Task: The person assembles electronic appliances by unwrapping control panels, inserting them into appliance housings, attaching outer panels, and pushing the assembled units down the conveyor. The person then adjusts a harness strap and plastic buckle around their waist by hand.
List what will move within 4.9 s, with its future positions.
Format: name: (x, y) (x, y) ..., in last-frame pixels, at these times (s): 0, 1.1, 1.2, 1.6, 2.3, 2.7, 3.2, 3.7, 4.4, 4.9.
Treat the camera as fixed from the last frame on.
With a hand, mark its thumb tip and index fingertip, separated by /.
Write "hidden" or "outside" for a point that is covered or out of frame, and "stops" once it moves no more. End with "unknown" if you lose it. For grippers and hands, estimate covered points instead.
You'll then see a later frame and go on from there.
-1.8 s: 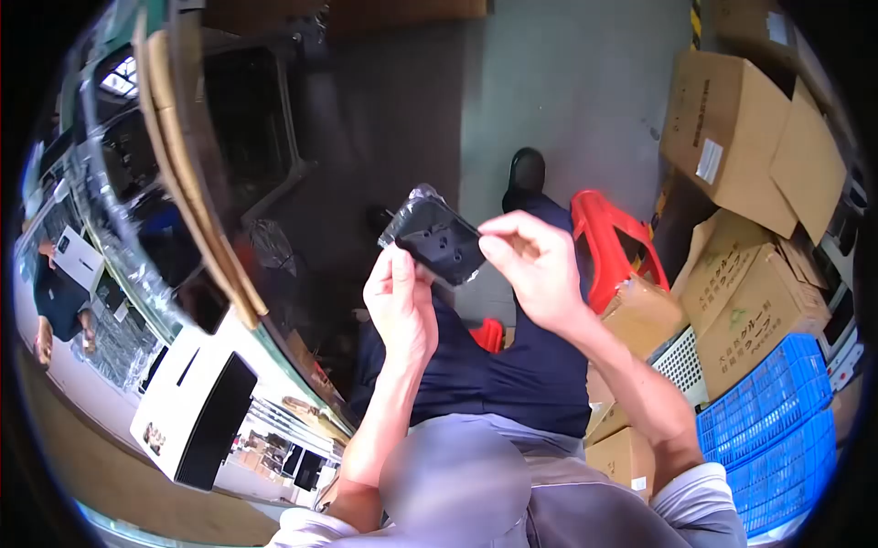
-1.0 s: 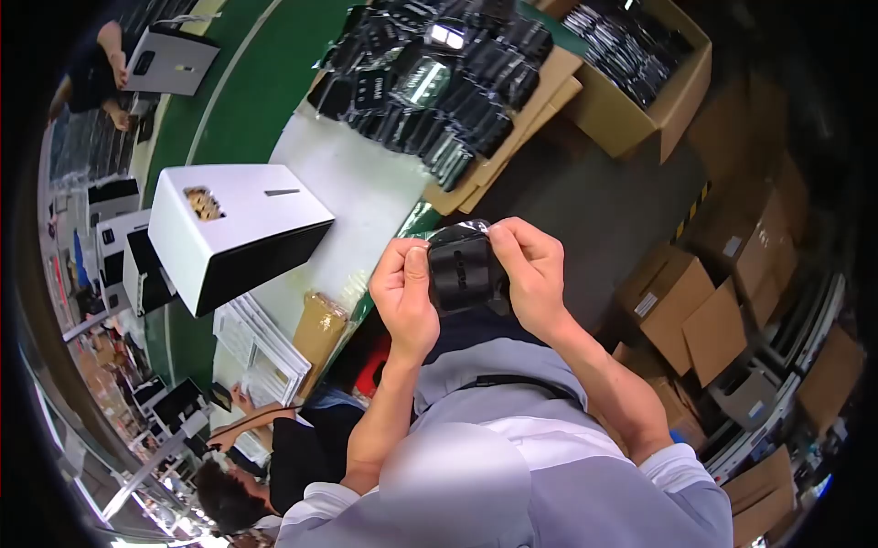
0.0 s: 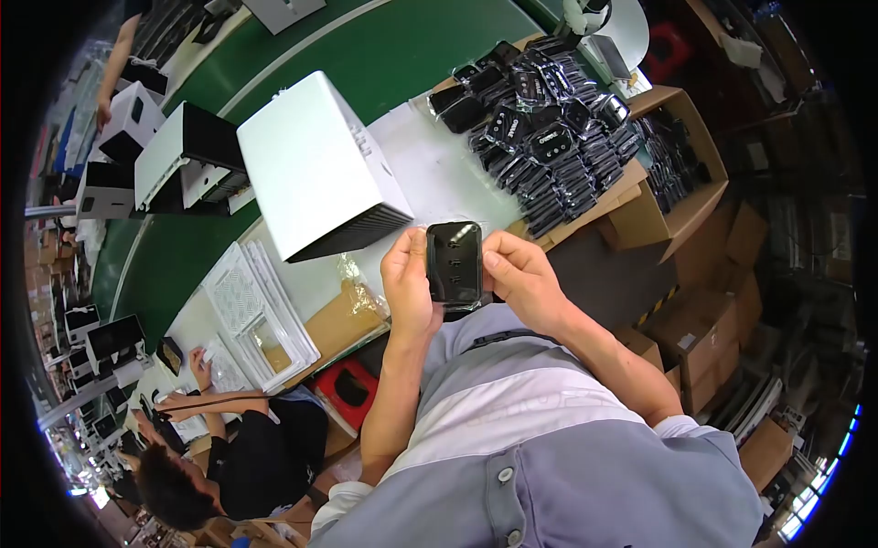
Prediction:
black control panel: (454, 262) (545, 165) (529, 159) (488, 169) (511, 146) (473, 135) (389, 127) (381, 119) (367, 122) (362, 121)
white and black appliance: (322, 170) (322, 170) (322, 170) (322, 170) (322, 170) (322, 170) (311, 191) (314, 181) (317, 166) (313, 159)
left hand: (417, 230)/(437, 241) (503, 130)/(518, 146) (493, 127)/(509, 140) (452, 132)/(472, 146) (454, 155)/(443, 146) (254, 134)/(234, 148) (260, 150)/(266, 182) (256, 139)/(267, 173) (258, 136)/(266, 174) (277, 140)/(270, 154)
right hand: (489, 248)/(483, 268) (578, 163)/(575, 188) (560, 195)/(563, 216) (534, 157)/(520, 185) (523, 150)/(520, 169) (479, 134)/(482, 154) (391, 124)/(408, 136) (386, 122)/(400, 130) (374, 124)/(390, 133) (361, 123)/(378, 129)

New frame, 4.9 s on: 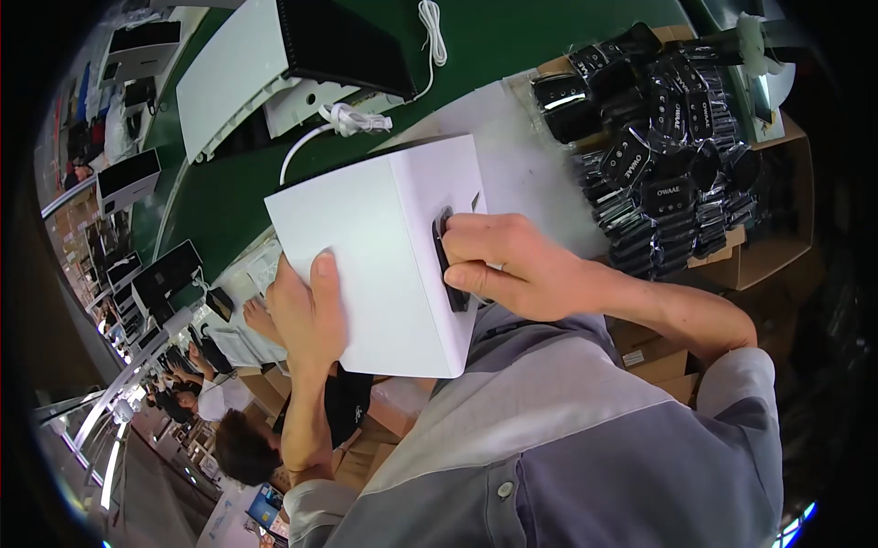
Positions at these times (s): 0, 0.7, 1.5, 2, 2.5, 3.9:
white and black appliance: (377, 258) (378, 255) (608, 119) hidden hidden outside
white and black appliance: (285, 71) (285, 71) (285, 71) (285, 71) (285, 71) (325, 255)
right hand: (449, 277)/(473, 271) (466, 304)/(484, 296) (821, 210)/(764, 90) (511, 218)/(507, 191) (505, 204)/(499, 180) (473, 133)/(469, 131)

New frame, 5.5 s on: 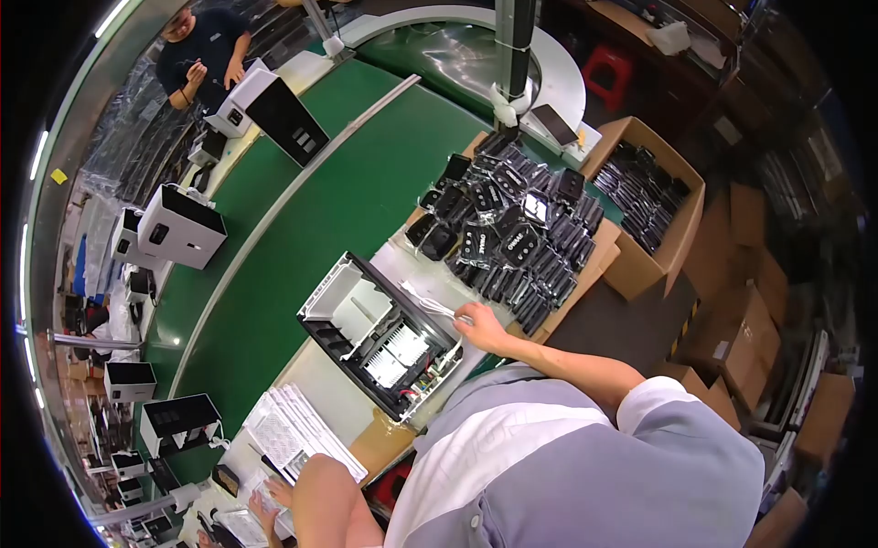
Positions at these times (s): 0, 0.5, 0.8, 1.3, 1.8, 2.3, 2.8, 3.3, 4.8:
white grille panel: hidden hidden hidden hidden hidden (294, 451) (301, 385) (365, 334) (375, 339)

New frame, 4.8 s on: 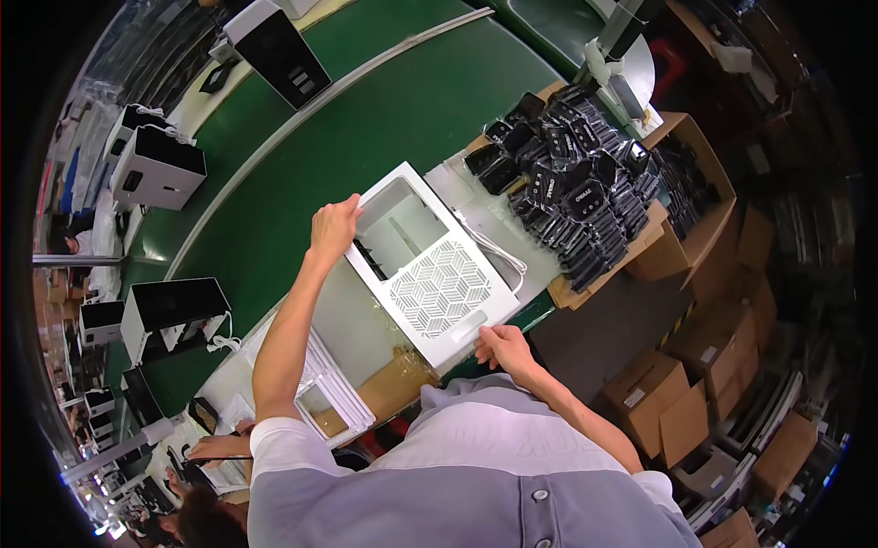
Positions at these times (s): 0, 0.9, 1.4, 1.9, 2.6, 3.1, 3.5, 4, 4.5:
white and black appliance: (428, 267) (432, 272) (426, 260) (436, 252) (407, 251) stops
black control panel: hidden hidden hidden hidden (580, 184) (617, 288) (598, 280) (576, 281) (575, 261)
left hand: (359, 209)/(354, 206) (382, 209)/(369, 192) (479, 340)/(464, 336) (416, 259)/(397, 262) (369, 248)/(362, 241) (586, 277)/(589, 237) (596, 275)/(584, 254) (547, 268)/(543, 261) (563, 287)/(583, 277)
right hand: (481, 327)/(477, 347) (430, 334)/(429, 291) (570, 263)/(567, 258) (565, 192)/(564, 195) (565, 199)/(570, 203) (616, 262)/(620, 256) (598, 255)/(599, 256) (595, 258)/(596, 259) (584, 256)/(581, 274)

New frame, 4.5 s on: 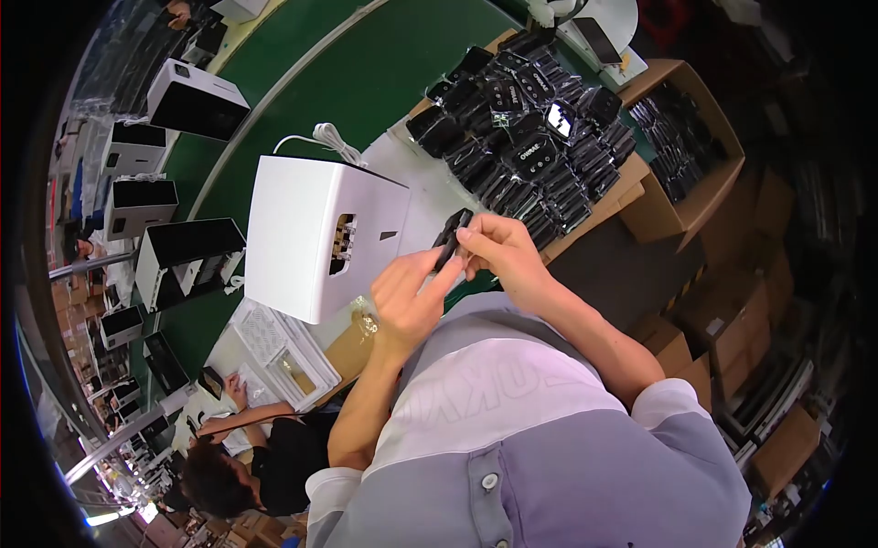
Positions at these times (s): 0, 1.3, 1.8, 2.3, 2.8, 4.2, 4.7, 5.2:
black control panel: (451, 240) (463, 283) (457, 258) (429, 296) (437, 320) (442, 269) (406, 239) (368, 231)
left hand: (439, 268)/(453, 258) (430, 230)/(441, 247) (413, 245)/(428, 277) (399, 229)/(406, 252) (429, 259)/(438, 263) (259, 184)/(256, 178) (262, 209)/(280, 217) (263, 231)/(247, 222)
right hand: (464, 233)/(464, 253) (497, 289)/(498, 296) (491, 262)/(487, 273) (457, 296)/(473, 305) (463, 316)/(477, 325) (447, 268)/(465, 294) (409, 236)/(426, 252) (369, 227)/(392, 241)

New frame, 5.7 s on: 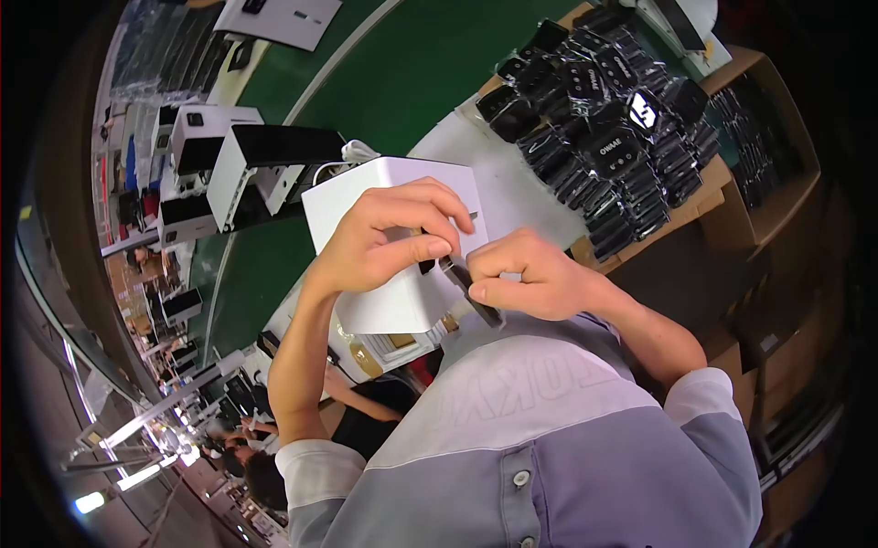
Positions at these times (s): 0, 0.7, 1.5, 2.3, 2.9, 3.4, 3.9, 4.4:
black control panel: (469, 289) (464, 282) (486, 258) (428, 236) (419, 237) (413, 236) (421, 237) (429, 240)
left hand: (447, 256)/(455, 247) (466, 224)/(450, 248) (355, 172)/(349, 145) (315, 227)/(340, 243) (314, 226)/(336, 251) (320, 228)/(335, 233) (323, 228)/(343, 231) (331, 237)/(342, 234)
right hand: (477, 288)/(499, 293) (523, 316)/(527, 314) (493, 250)/(508, 270) (436, 226)/(444, 238) (421, 231)/(442, 240) (406, 236)/(430, 240) (423, 265)/(441, 262) (478, 204)/(478, 222)

